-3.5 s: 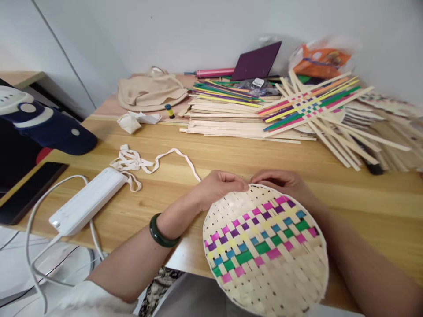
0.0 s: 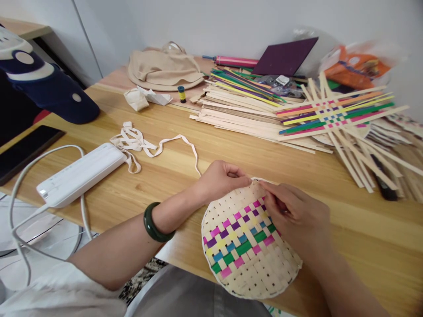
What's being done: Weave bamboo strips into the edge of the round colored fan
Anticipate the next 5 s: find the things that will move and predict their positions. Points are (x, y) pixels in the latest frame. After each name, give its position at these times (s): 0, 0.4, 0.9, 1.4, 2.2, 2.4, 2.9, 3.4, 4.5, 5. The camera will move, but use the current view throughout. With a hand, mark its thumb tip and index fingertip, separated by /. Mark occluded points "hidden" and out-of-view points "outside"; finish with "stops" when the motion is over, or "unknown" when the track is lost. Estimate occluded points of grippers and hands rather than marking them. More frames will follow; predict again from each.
round woven bamboo fan: (251, 240) (253, 249) (256, 261) (253, 245) (257, 250) (258, 249) (241, 241) (239, 238) (257, 268) (258, 266)
needle with yellow thread: (258, 181) (263, 189) (265, 189) (266, 189) (267, 188) (267, 188) (343, 176) (347, 187) hidden (305, 183)
left hand: (253, 182)/(250, 186) (252, 190)/(252, 194) (255, 197)/(254, 203) (251, 187)/(250, 191) (255, 191)/(254, 196) (257, 190)/(254, 196) (248, 185)/(245, 190) (247, 182)/(243, 187) (276, 216)/(270, 216) (267, 203)/(261, 205)
right hand: (269, 194)/(262, 187) (272, 198)/(264, 195) (274, 201)/(271, 213) (273, 194)/(271, 197) (270, 193)/(268, 198) (269, 193)/(267, 186) (416, 160)/(387, 162) outside/(408, 160) (273, 205)/(277, 212) (353, 160)/(356, 165)

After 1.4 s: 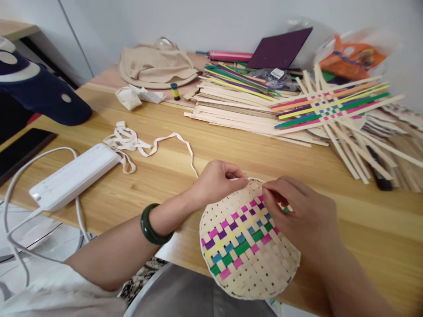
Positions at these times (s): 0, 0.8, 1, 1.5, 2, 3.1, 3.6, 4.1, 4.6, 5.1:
round woven bamboo fan: (249, 240) (253, 245) (254, 244) (237, 237) (236, 233) (253, 262) (254, 261) (256, 265) (256, 254) (256, 251)
needle with yellow thread: (262, 184) (263, 183) (263, 183) (338, 168) (343, 179) hidden (301, 177) (298, 184) (295, 191) (302, 183)
left hand: (246, 182)/(247, 187) (250, 186)/(250, 192) (253, 185)/(250, 191) (243, 181)/(241, 186) (242, 178)/(239, 183) (271, 210)/(266, 211) (262, 198)/(257, 201) (261, 196)/(256, 197) (257, 186)/(252, 189) (256, 185)/(251, 187)
right hand: (268, 189)/(267, 192) (265, 188)/(264, 193) (265, 188)/(263, 181) (410, 149)/(381, 152) outside/(402, 149) (268, 200)/(273, 207) (348, 152)/(351, 157) (368, 150)/(357, 146) (304, 192)/(294, 195) (306, 182)/(305, 188)

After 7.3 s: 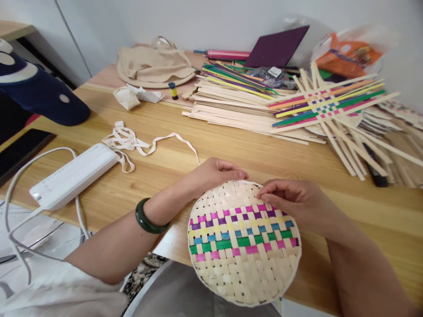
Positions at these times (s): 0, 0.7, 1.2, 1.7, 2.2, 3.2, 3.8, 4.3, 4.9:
round woven bamboo fan: (245, 243) (244, 245) (243, 244) (243, 244) (242, 245) (251, 249) (254, 253) (275, 255) (260, 254)
left hand: (249, 176)/(250, 178) (239, 181)/(247, 185) (251, 184)/(246, 186) (249, 176)/(249, 183) (251, 184)/(247, 188) stops
right hand: (261, 197)/(259, 201) (258, 198)/(256, 202) (258, 197)/(256, 202) (258, 196)/(255, 200) (257, 196)/(254, 201) (263, 187)/(256, 188) (264, 190)/(257, 192) (258, 197)/(252, 191) (259, 192)/(260, 189)

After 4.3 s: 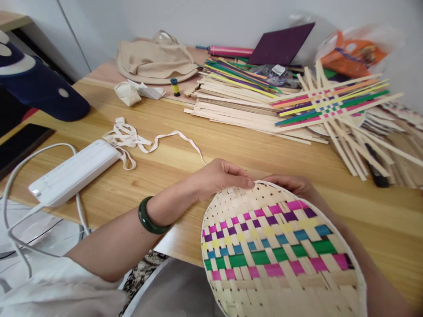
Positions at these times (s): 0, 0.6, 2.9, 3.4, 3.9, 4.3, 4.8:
round woven bamboo fan: (279, 254) (263, 253) (237, 234) (236, 233) (241, 236) stops
needle with yellow thread: hidden hidden hidden hidden (293, 159) (251, 177) (250, 179)
left hand: (257, 188)/(252, 188) (256, 185)/(250, 186) (237, 180)/(236, 184) (237, 180)/(236, 183) (243, 181)/(242, 183) stops

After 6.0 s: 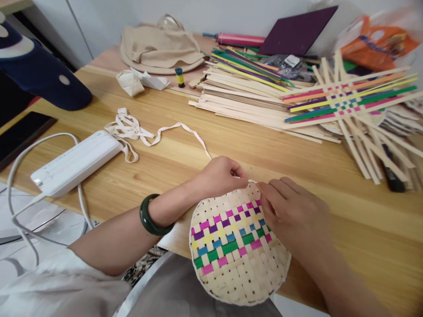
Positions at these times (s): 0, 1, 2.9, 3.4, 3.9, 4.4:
round woven bamboo fan: (240, 243) (243, 239) (254, 256) (248, 258) (245, 254) (247, 244)
needle with yellow thread: hidden (260, 183) hidden hidden hidden (266, 175)
left hand: (246, 183)/(244, 187) (250, 180)/(248, 184) (265, 189)/(259, 189) (262, 192)/(259, 192) (260, 191)/(256, 191) (259, 184)/(257, 187)
right hand: (269, 192)/(262, 196) (266, 188)/(266, 188) unknown

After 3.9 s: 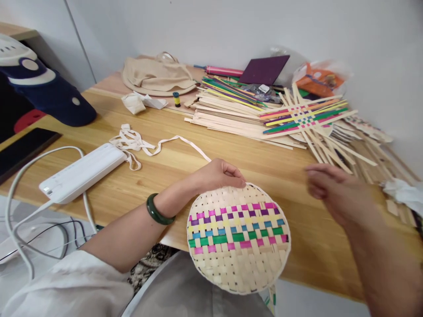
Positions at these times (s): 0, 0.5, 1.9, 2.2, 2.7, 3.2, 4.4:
round woven bamboo fan: (239, 238) (240, 230) (237, 230) (239, 231) (238, 231) (240, 231) (243, 227)
left hand: (247, 185)/(245, 187) (246, 180)/(245, 183) (244, 177)/(244, 182) (232, 177)/(245, 175) (238, 176)/(242, 176) (233, 178)/(242, 180) (245, 171)/(232, 182)
right hand: (313, 168)/(310, 170) (248, 180)/(249, 185) (248, 187)/(250, 192) (249, 186)/(250, 191) (248, 186)/(251, 190) (249, 185)/(253, 191) (249, 182)/(252, 188)

